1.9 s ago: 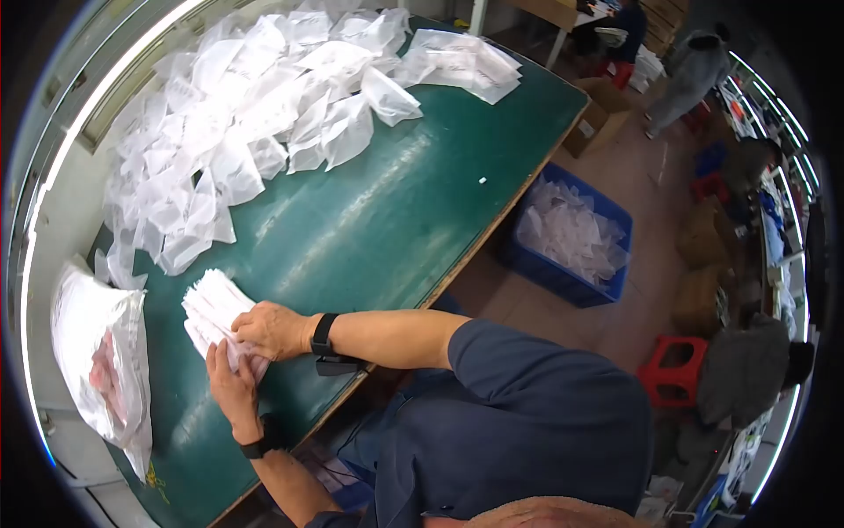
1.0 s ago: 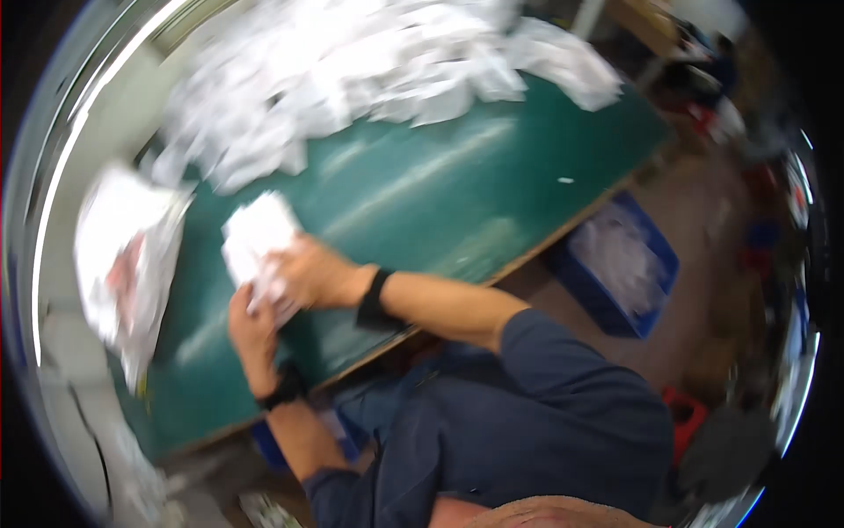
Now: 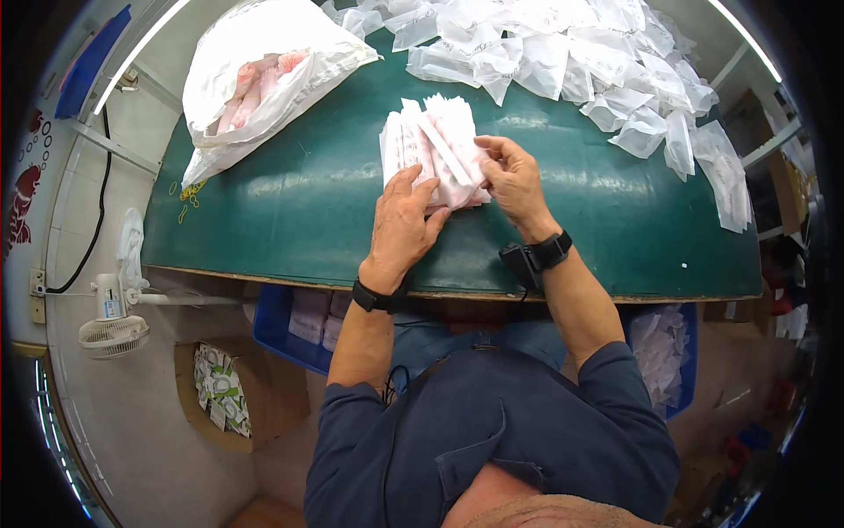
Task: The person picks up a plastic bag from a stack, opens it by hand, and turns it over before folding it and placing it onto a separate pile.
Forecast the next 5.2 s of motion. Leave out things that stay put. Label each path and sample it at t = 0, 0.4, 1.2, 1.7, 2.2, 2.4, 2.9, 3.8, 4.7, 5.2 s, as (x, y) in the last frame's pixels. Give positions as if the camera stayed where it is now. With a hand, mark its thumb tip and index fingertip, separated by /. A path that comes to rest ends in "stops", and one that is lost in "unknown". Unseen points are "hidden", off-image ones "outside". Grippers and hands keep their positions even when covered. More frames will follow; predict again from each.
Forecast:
small bundle of printed plastic bags: (454, 149) (522, 149) (564, 184) (548, 177) (529, 181) (528, 186) (518, 182) (542, 185) (540, 181) (542, 188)
left hand: (443, 211)/(435, 180) (477, 232)/(471, 198) (492, 226)/(493, 198) (473, 195)/(470, 164) (490, 187)/(496, 186) (494, 189)/(499, 188) (475, 185)/(478, 184) (521, 196)/(517, 191) (517, 201)/(497, 174) (497, 222)/(496, 183)
right hand: (480, 160)/(474, 143) (566, 173)/(564, 153) (570, 206)/(568, 188) (558, 202)/(555, 185) (521, 217)/(522, 194) (521, 210)/(522, 189) (545, 198)/(542, 198) (537, 202)/(527, 193) (544, 197)/(532, 193) (552, 201)/(561, 178)

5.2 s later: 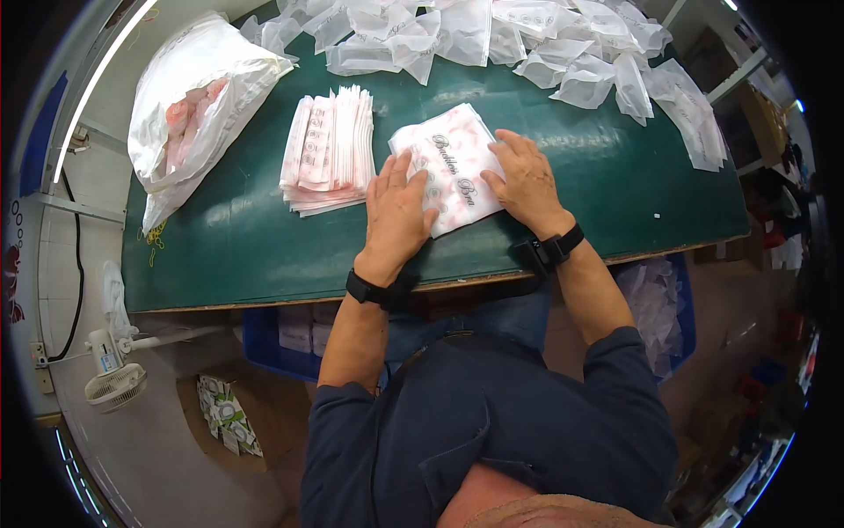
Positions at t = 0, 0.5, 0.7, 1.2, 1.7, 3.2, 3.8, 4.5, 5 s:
frosted printed zip bag: hidden hidden hidden (436, 173) (412, 192) (435, 242) (436, 242) (414, 268) (421, 272)
left hand: (431, 208)/(422, 168) (447, 213)/(444, 191) (438, 193)/(436, 186) (419, 205)/(414, 198) (347, 215)/(351, 202) (429, 226)/(426, 212) (429, 219)/(423, 214) (426, 235)/(423, 229) (404, 236)/(409, 243)
right hand: (487, 174)/(494, 148) (480, 182)/(492, 158) (483, 177)/(495, 152) (473, 195)/(470, 175) (460, 184)/(458, 184) (443, 230)/(452, 230) (439, 224)/(451, 225) (423, 231)/(440, 238) (428, 238)/(445, 244)

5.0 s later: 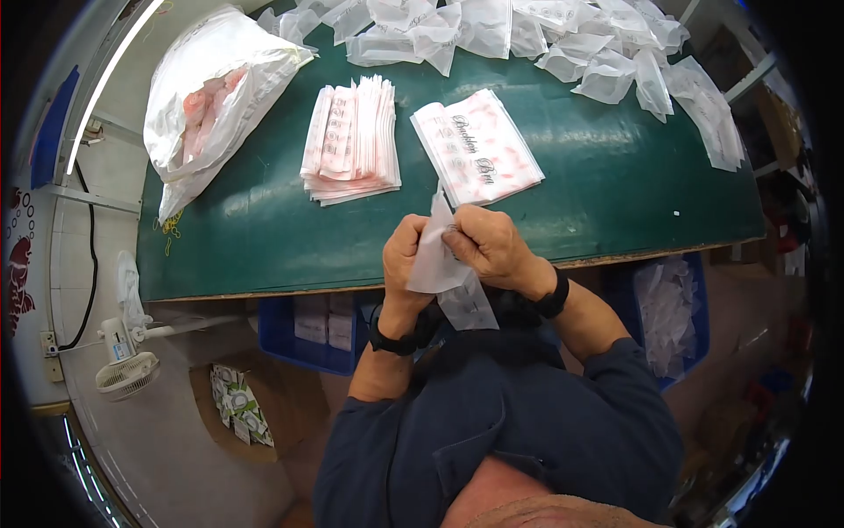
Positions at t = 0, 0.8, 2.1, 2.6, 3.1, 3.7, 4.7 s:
frosted printed zip bag: (446, 261) outside hidden hidden hidden hidden hidden
frosted printed zip bag: hidden hidden (448, 182) (462, 218) (459, 224) (448, 247) (432, 228)
left hand: (429, 225)/(433, 232) (386, 218)/(396, 221) (424, 182)/(418, 165) (451, 212)/(449, 201) (447, 213)/(444, 206) (442, 227)/(446, 218) (377, 218)/(390, 214)
right hand: (454, 228)/(470, 234) (512, 22)/(522, 41) (489, 195)/(487, 197) (468, 212)/(465, 211) (466, 217)/(468, 217) (457, 237)/(464, 237) (454, 229)/(460, 238)

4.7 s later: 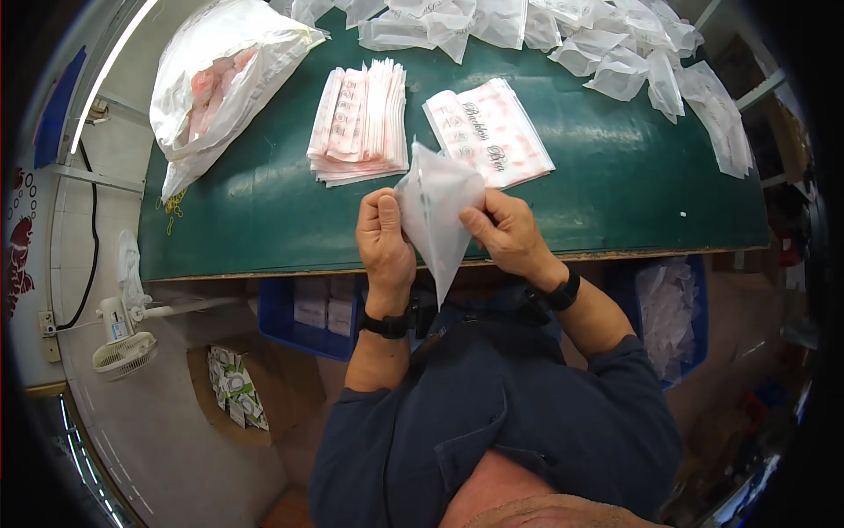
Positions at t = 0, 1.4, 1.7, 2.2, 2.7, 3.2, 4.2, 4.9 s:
frosted printed zip bag: (439, 211) (444, 222) (437, 230) (459, 255) (455, 266) (459, 260) (438, 175) (467, 170)
left hand: (384, 198)/(397, 196) (443, 220)/(437, 214) (404, 224)/(398, 227) (429, 223)/(421, 225) (416, 233)/(409, 237) (432, 232)/(424, 227) (415, 216)/(413, 210) (397, 229)/(400, 229)
right hand: (462, 213)/(467, 223) (455, 217)/(467, 222) (491, 214)/(504, 216) (459, 247)/(481, 246) (474, 231)/(495, 243) (473, 211)/(488, 220) (476, 184)/(472, 183) (539, 139)/(547, 130)

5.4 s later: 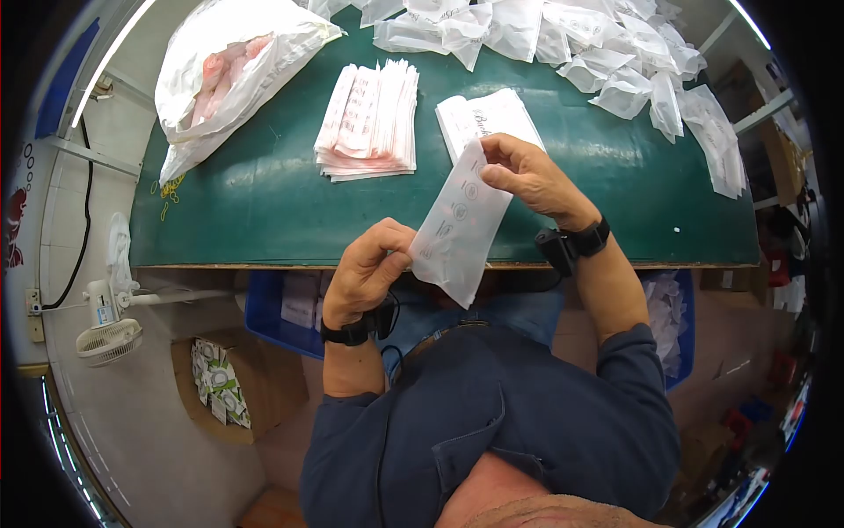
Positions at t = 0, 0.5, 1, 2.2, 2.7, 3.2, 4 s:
frosted printed zip bag: (462, 224) (460, 200) (463, 197) (432, 210) (412, 159) (328, 234) (277, 208)
left hand: (408, 252)/(412, 247) (418, 228)/(422, 219) (422, 231)/(422, 221) (357, 218)/(364, 221) (333, 229)/(344, 216) (316, 231)/(332, 224) (244, 228)/(229, 227)
right hand: (484, 171)/(473, 160) (518, 142)/(515, 144) (538, 151)/(535, 151) (494, 186)/(495, 189) (490, 190)/(488, 181) (406, 284)/(385, 272) (470, 186)/(495, 161)

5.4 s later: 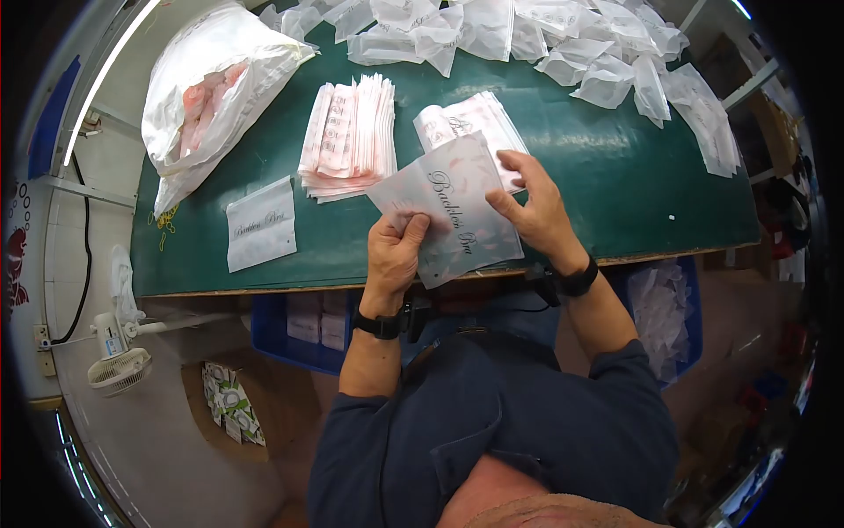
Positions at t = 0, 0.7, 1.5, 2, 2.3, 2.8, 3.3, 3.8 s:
frosted printed zip bag: (448, 209) (464, 228) (456, 246) (447, 258) (446, 282) (446, 279) (450, 285) (435, 290)
left hand: (424, 218)/(433, 216) (423, 222)/(419, 216) (430, 250)/(431, 245) (429, 256)/(439, 246) (434, 262)/(442, 248) (445, 268)/(444, 250) (438, 261)/(438, 258) (404, 259)/(406, 258)
right hand: (493, 182)/(502, 172) (473, 213)/(473, 213) (472, 238)/(477, 244) (448, 257)/(458, 263) (446, 259)/(462, 260) (447, 257)/(466, 258) (457, 255)/(471, 255) (456, 253)/(473, 255)

